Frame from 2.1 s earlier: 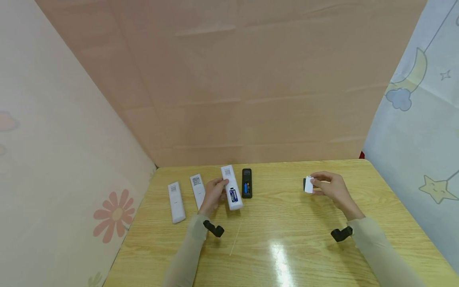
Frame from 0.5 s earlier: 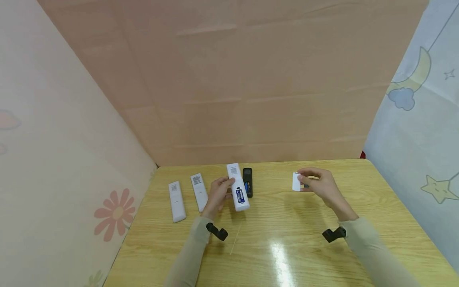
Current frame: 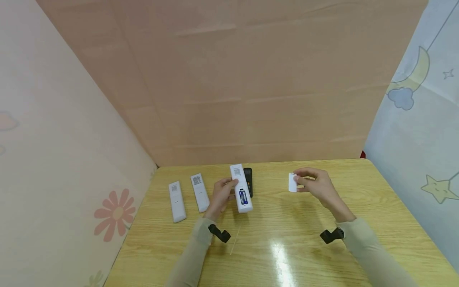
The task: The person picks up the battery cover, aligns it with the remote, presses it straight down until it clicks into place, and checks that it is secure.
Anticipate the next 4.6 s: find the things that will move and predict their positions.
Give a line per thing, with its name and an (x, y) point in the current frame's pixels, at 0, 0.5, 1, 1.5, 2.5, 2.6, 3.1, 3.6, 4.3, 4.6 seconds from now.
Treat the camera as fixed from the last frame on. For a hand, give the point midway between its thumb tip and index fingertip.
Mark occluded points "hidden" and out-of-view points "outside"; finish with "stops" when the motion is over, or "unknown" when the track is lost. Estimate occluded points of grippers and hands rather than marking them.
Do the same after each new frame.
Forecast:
white remote control: (241, 188) (244, 188) (247, 189) (247, 189) (249, 190) (250, 191) (251, 191) (254, 192) stops
white battery cover: (293, 183) (290, 183) (288, 182) (285, 182) (276, 185) (274, 186) (270, 190) (267, 192) (264, 197) (264, 198)
left hand: (241, 180) (243, 180) (247, 181) (247, 181) (249, 182) (250, 182) (251, 182) (254, 183) (256, 184) (257, 185)
right hand: (300, 176) (298, 177) (295, 176) (292, 176) (282, 180) (281, 180) (277, 184) (273, 187) (269, 191) (269, 191)

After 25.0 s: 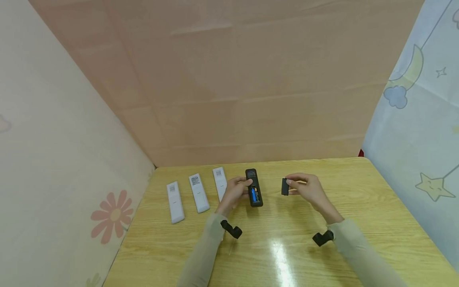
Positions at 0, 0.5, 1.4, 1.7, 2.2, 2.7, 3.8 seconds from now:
black battery cover: (285, 187) (279, 189) (269, 189) (266, 190) (265, 193) (262, 194) (261, 196)
right hand: (292, 181) (286, 182) (275, 183) (273, 184) (270, 185) (268, 188) (266, 189)

